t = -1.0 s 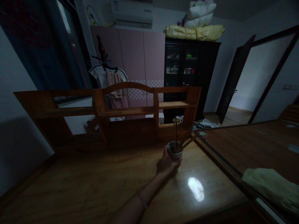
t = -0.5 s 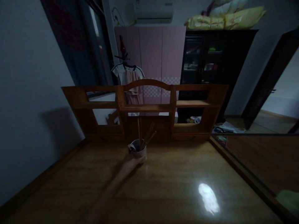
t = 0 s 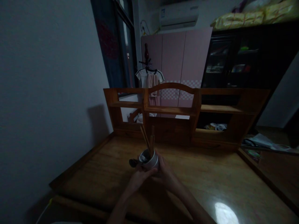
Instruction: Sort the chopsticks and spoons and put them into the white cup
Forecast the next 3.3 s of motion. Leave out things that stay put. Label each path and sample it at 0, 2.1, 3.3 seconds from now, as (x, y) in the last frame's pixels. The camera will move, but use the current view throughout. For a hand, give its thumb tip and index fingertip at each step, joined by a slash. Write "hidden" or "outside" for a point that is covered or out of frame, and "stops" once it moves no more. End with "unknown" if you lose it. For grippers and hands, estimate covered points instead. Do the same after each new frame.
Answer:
white cup: (149, 161) (153, 149) (136, 138)
bunch of chopsticks and spoons: (149, 149) (112, 157) (107, 161)
left hand: (153, 170)/(149, 161) (122, 152)/(120, 151) (122, 149)/(122, 145)
right hand: (151, 178)/(156, 151) (153, 159)/(157, 143) (134, 145)/(140, 136)

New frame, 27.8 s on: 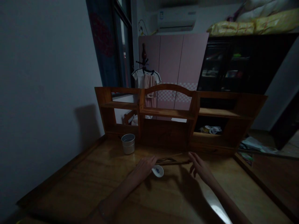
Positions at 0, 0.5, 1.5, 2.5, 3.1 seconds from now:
left hand: (151, 166)/(158, 160) (151, 171)/(156, 163) (161, 183)/(159, 166) (162, 185)/(160, 164) (155, 161)/(157, 161)
right hand: (191, 156)/(188, 155) (181, 165)/(180, 165) (183, 167)/(181, 166) stops

